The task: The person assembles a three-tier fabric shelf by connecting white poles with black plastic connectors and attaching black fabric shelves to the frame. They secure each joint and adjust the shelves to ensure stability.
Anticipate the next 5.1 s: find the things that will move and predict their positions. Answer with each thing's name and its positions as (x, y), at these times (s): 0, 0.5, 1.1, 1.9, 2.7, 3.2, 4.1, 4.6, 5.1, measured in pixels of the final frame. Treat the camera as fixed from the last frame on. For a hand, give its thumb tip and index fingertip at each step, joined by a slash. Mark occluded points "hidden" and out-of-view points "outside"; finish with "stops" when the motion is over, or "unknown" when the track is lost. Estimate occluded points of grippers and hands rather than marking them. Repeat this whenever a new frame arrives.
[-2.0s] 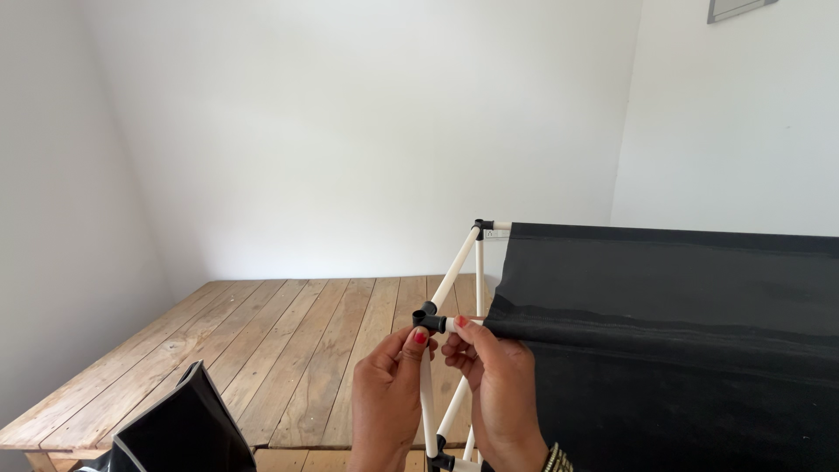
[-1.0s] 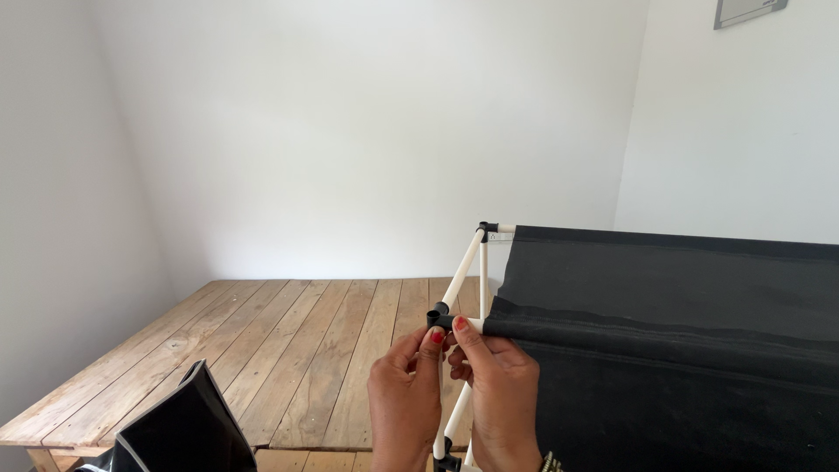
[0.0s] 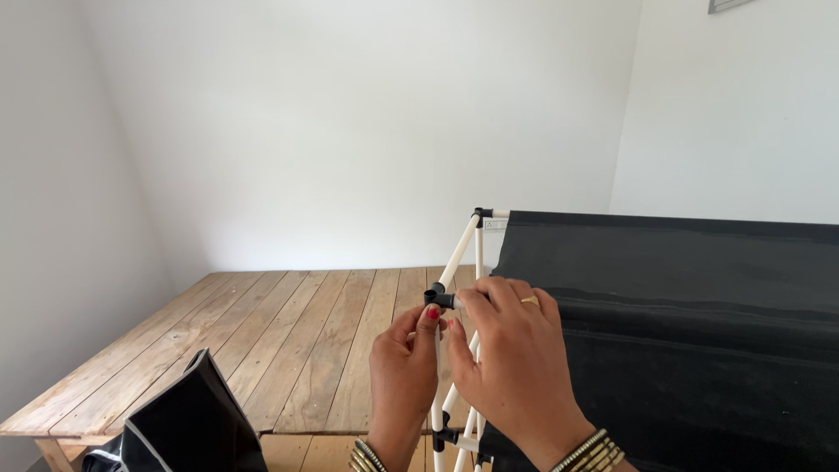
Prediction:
white pole rack with black fabric shelves: (642, 341) (645, 340) (642, 334) (641, 332) (635, 330) (644, 330) (631, 368) (632, 378) (628, 376)
left hand: (433, 310)/(444, 324) (434, 289)/(451, 316) (436, 290)/(451, 317) (432, 296)/(451, 322) (435, 308)/(454, 320) (434, 315)/(449, 329) (418, 311)/(431, 309) (436, 296)/(434, 297) (437, 301)/(430, 288)
right hand: (452, 325)/(460, 296) (467, 316)/(468, 294) (464, 315)/(478, 298) (462, 313)/(479, 311) (471, 309)/(478, 318) (457, 311)/(474, 317) (446, 294)/(428, 292) (443, 292)/(428, 289) (441, 287)/(426, 283)

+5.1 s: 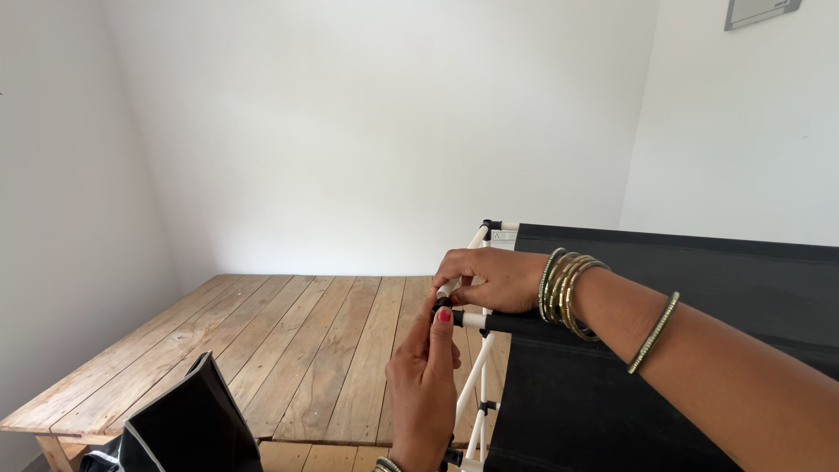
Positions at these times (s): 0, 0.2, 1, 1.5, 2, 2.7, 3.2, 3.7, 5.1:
white pole rack with black fabric shelves: (642, 400) (645, 400) (642, 405) (640, 408) (640, 409) (644, 406) (654, 413) (666, 440) (679, 376)
left hand: (446, 314)/(438, 300) (442, 316)/(431, 294) (440, 331)/(435, 294) (442, 332)/(436, 299) (450, 332)/(439, 305) (437, 301)/(456, 346) (439, 300)/(455, 339) (437, 300)/(464, 335) (448, 282)/(452, 299)
right hand: (450, 299)/(435, 294) (450, 301)/(431, 300) (457, 308)/(439, 307) (454, 304)/(438, 304) (462, 306)/(433, 307) (452, 291)/(440, 300) (457, 290)/(437, 297) (468, 306)/(436, 294) (434, 312)/(457, 341)

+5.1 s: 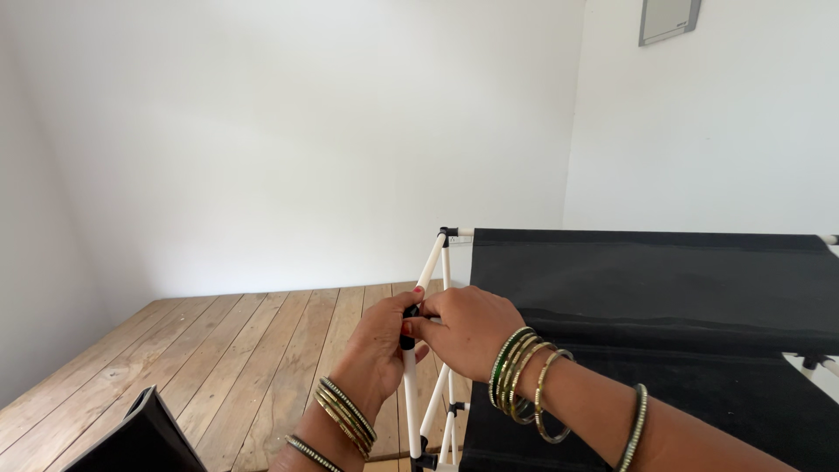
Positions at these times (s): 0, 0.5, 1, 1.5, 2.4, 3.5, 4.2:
white pole rack with black fabric shelves: (629, 361) (651, 373) (677, 380) (665, 380) (653, 372) (612, 415) (619, 431)
left hand: (414, 291)/(419, 307) (402, 295)/(424, 322) (478, 308)/(480, 310) (423, 307)/(410, 283) (407, 335)/(427, 361) (398, 324)/(419, 363) (394, 327)/(419, 363)
right hand: (404, 323)/(428, 349) (435, 331)/(455, 319) (488, 338)/(505, 328) (478, 343)/(493, 322) (431, 328)/(443, 339) (427, 301)/(429, 310) (428, 295)/(409, 288)

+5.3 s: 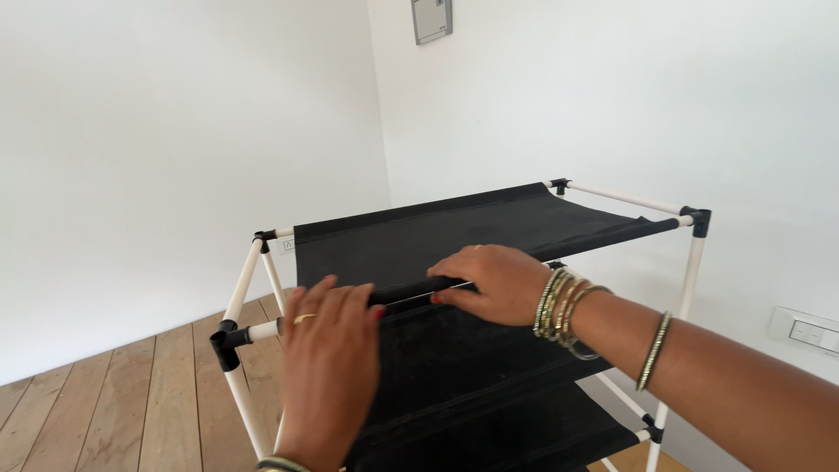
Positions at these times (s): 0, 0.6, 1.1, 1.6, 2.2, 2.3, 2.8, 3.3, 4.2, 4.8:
white pole rack with black fabric shelves: (472, 351) (454, 338) (453, 333) (486, 344) (454, 347) (451, 346) (454, 358) stops
left hand: (376, 308)/(365, 291) (355, 307)/(345, 292) (401, 272)/(396, 293) (595, 220)/(577, 256) (518, 253)/(469, 277) (487, 265)/(438, 278) (493, 309)/(438, 262) (469, 392)/(425, 358) outside outside
right hand: (437, 301)/(433, 278) (545, 238)/(570, 261) (610, 209)/(648, 239) (601, 223)/(606, 244) (592, 251)/(583, 234) (589, 252)/(581, 234) (595, 252)/(586, 229) (594, 275)/(589, 223) (564, 365)/(554, 297) outside/(496, 398)

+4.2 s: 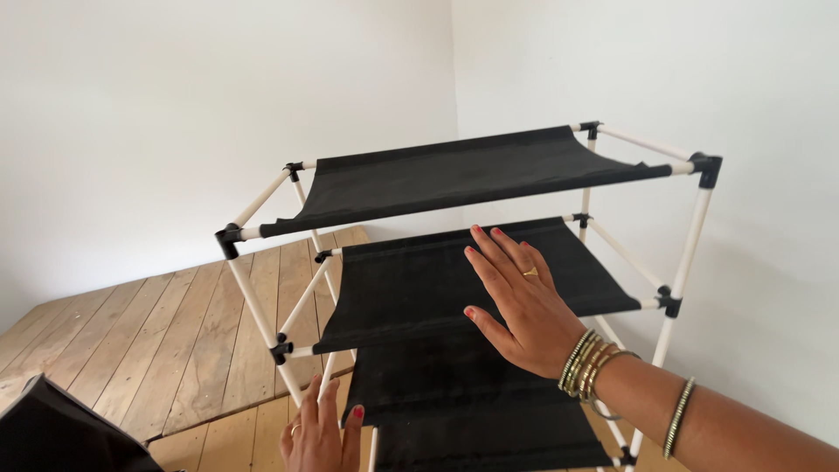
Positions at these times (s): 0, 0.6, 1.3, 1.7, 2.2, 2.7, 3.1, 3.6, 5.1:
left hand: (354, 407)/(329, 377) (316, 440)/(303, 412) outside/(295, 454) (284, 407)/(274, 386) (261, 355)/(255, 348) (262, 306)/(225, 303) (286, 301)/(268, 308) (289, 320)/(280, 324) (294, 335)/(296, 330)
right hand: (469, 313)/(468, 247) (387, 394)/(392, 329) (348, 468)/(359, 411) (406, 396)/(417, 343) (490, 342)/(507, 297) (605, 271)/(670, 229) (634, 242)/(683, 226) (653, 236)/(680, 228) (651, 273)/(643, 267)

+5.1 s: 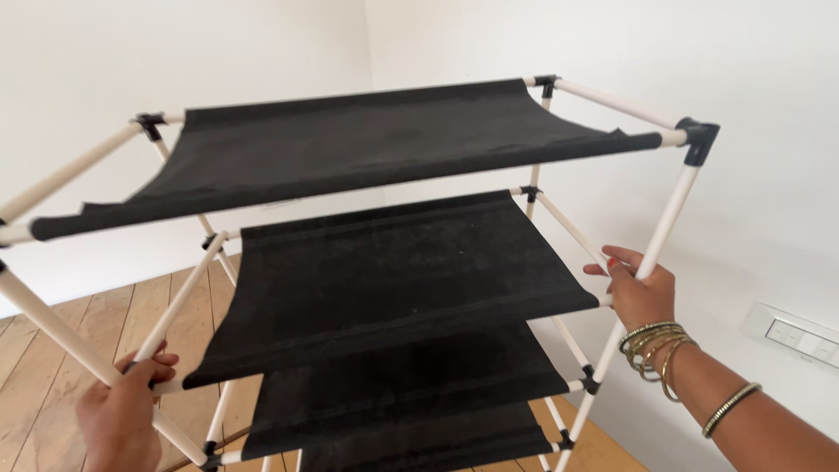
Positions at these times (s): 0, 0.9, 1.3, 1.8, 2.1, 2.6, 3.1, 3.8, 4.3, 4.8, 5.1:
white pole rack with black fabric shelves: (387, 295) (389, 284) (390, 284) (392, 284) (395, 285) (396, 277) (425, 266) (417, 266) (420, 259) stops
left hand: (153, 360)/(159, 351) (149, 366)/(158, 353) (152, 365)/(162, 355) (170, 361)/(144, 379) (134, 389)/(130, 378) (138, 378)/(145, 375) (172, 355)/(186, 370) (186, 355)/(197, 372) stops
right hand: (611, 262)/(601, 254) (612, 255)/(601, 252) (615, 254)/(612, 257) (615, 261)/(654, 243) (619, 272)/(694, 231) (517, 291)/(568, 231) (354, 297)/(372, 236) (224, 369)/(225, 319) (219, 373)/(209, 365) (223, 372)/(205, 361) (209, 368)/(195, 355)

